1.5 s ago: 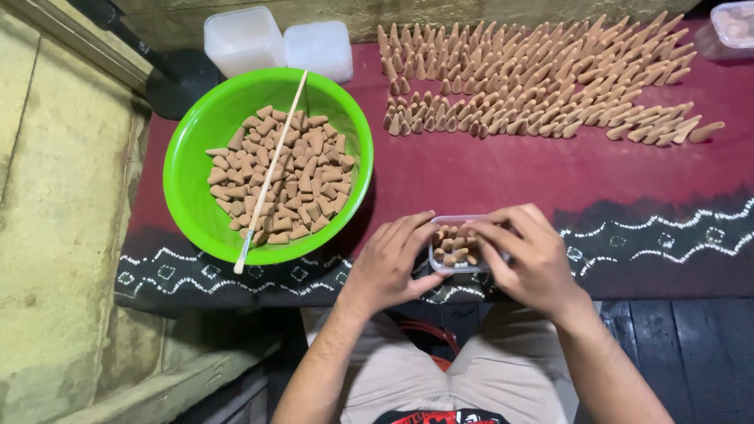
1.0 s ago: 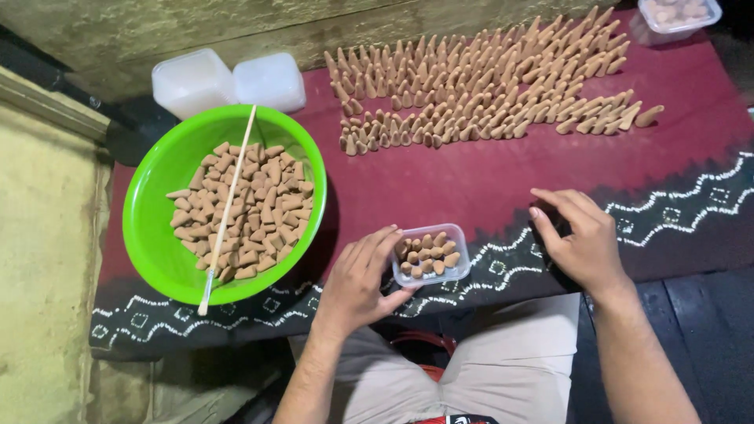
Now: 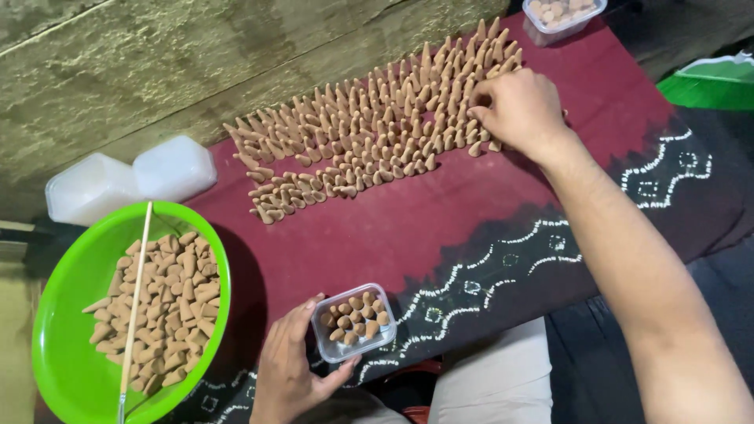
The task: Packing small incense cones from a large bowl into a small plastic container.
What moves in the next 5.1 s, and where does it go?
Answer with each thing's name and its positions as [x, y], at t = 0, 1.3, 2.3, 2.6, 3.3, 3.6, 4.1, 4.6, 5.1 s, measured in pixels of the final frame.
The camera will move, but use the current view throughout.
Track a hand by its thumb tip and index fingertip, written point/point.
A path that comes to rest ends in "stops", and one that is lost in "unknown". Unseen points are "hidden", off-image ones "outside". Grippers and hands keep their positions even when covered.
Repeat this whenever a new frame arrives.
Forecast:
tan incense cone: hidden [421, 152] [407, 241] [414, 246] [414, 251] [408, 256] [390, 281] [339, 306] [349, 307]
left hand: [356, 356]/[313, 303] [347, 353]/[314, 307] [376, 307]/[352, 277] [423, 282]/[399, 255] [414, 270]/[401, 257] [409, 267]/[405, 266] [379, 292]/[380, 289] [332, 315]/[330, 314] [341, 315]/[342, 313]
right hand: [472, 106]/[471, 100] [448, 143]/[428, 152] [415, 243]/[415, 237] [422, 250]/[426, 239] [425, 254]/[416, 241] [425, 256]/[405, 246] [422, 256]/[411, 240] [423, 253]/[413, 243] [420, 258]/[412, 251]

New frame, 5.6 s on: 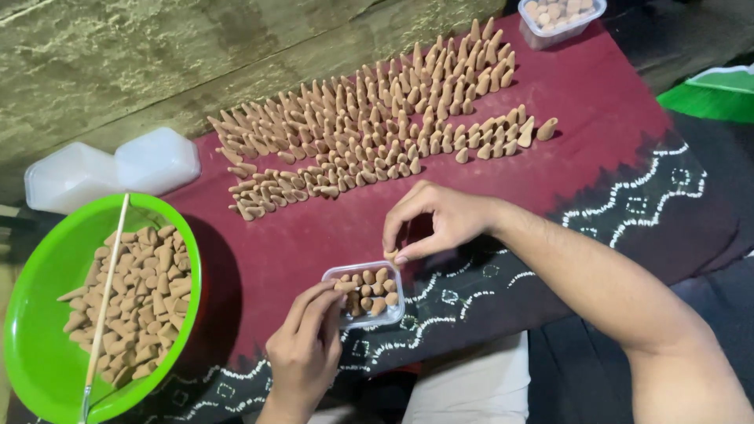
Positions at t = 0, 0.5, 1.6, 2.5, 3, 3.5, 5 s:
small clear plastic container: [364, 294] [364, 294] [364, 294] [364, 294] [364, 294] [364, 294] [350, 290]
tan incense cone: [391, 254] [384, 267] [376, 285] [370, 281] [379, 282] [388, 283] [388, 283]
left hand: [334, 301]/[340, 294] [329, 296]/[331, 287] [345, 291]/[344, 285] [324, 305]/[328, 293] [350, 284]/[347, 270] [329, 294]/[326, 283] [345, 315]/[337, 294]
right hand: [395, 265]/[387, 257] [383, 279]/[380, 269] [369, 290]/[366, 286] [356, 289]/[356, 289] [354, 282]/[351, 279] [357, 258]/[353, 259] [362, 251]/[357, 251]

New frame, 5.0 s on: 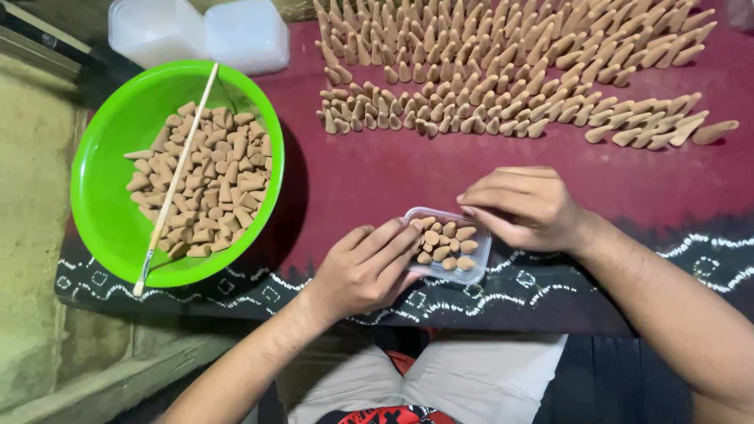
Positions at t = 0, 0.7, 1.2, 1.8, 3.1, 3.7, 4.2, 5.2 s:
small clear plastic container: [445, 245] [445, 246] [445, 249] [438, 247] [433, 241] [430, 240] [443, 243] [439, 243]
left hand: [425, 268]/[420, 243] [430, 281]/[432, 240] [425, 271]/[433, 235] [411, 269]/[423, 224] [411, 268]/[403, 248] [410, 264]/[400, 249] [410, 263]/[399, 248] [410, 265]/[408, 243]
right hand: [466, 207]/[460, 205] [468, 181]/[460, 180] [463, 185]/[456, 179] [441, 260]/[443, 247] [415, 255]/[416, 239] [419, 242]/[413, 234] [426, 246]/[427, 237] [417, 267]/[416, 267]

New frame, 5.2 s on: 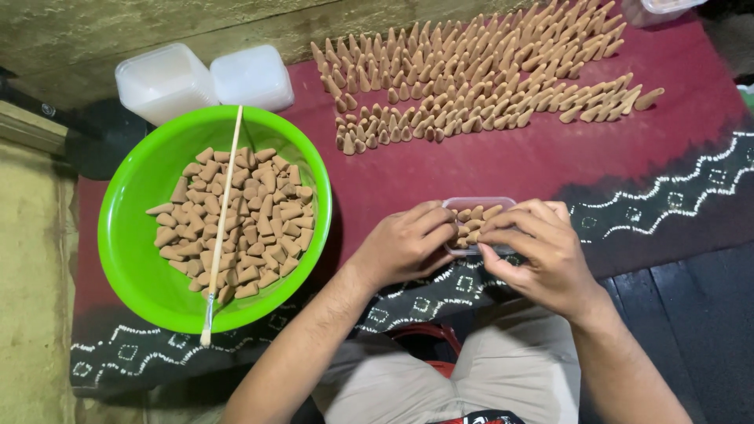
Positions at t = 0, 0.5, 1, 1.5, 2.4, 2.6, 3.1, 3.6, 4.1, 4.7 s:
left hand: [456, 252]/[451, 233] [457, 252]/[452, 232] [458, 252]/[454, 231] [458, 252]/[456, 229] [474, 273]/[461, 227] [475, 283]/[461, 226] [474, 285]/[462, 225] [475, 286]/[463, 227] [474, 286]/[463, 222] [469, 267]/[458, 219]
right hand: [478, 243]/[480, 242] [464, 247]/[466, 244] [460, 251]/[463, 248] [461, 257]/[461, 255] [673, 127]/[693, 98] [662, 115]/[679, 87] [633, 112]/[644, 108] [627, 116]/[638, 107] [654, 107]/[653, 103] [586, 69]/[589, 59]

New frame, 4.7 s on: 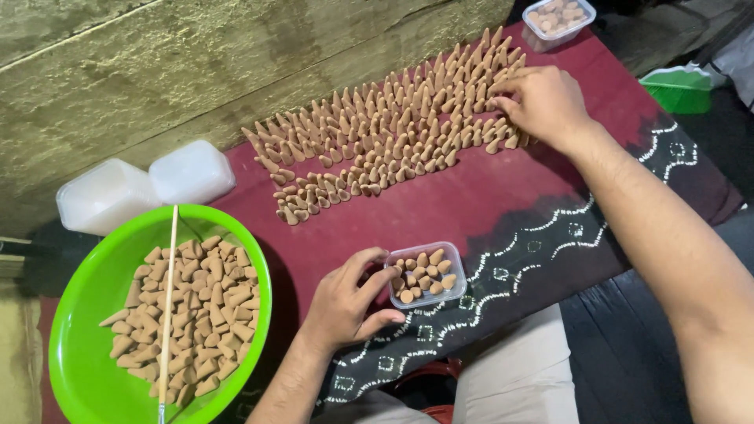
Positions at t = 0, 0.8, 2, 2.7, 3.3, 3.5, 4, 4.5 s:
tan incense cone: [491, 104] [501, 119] [439, 279] stops
left hand: [404, 320]/[392, 270] [402, 309]/[387, 265] [390, 302]/[386, 264] [391, 299]/[383, 261] [359, 276]/[353, 242] [362, 276]/[352, 242] [365, 276]/[353, 243] [369, 265]/[349, 241]
right hand: [492, 101]/[494, 91] [501, 122]/[504, 113] [448, 288]/[440, 285] [446, 288]/[432, 281] [408, 156]/[396, 142] [399, 155]/[386, 142] [407, 152]/[385, 134] [397, 192]/[392, 193]

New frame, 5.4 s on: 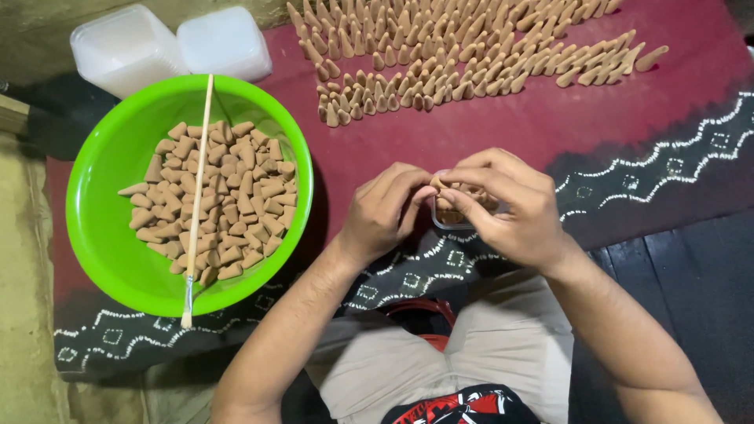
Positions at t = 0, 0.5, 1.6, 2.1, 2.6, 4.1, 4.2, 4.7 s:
tan incense cone: hidden hidden hidden hidden hidden [498, 200] [493, 202] [487, 169]
left hand: [436, 188]/[437, 178] [446, 201]/[447, 180] [430, 178]/[428, 171] [432, 128]/[423, 121] [391, 58]/[394, 49] [482, 203]/[485, 195] [472, 204]/[476, 196] [407, 204]/[404, 197]
right hand: [442, 188]/[439, 176] [485, 213]/[483, 211] [553, 161]/[556, 162] [552, 171]/[556, 171] [561, 169]/[561, 171] [507, 205]/[512, 191] [500, 206]/[509, 192] [494, 173]/[494, 169]

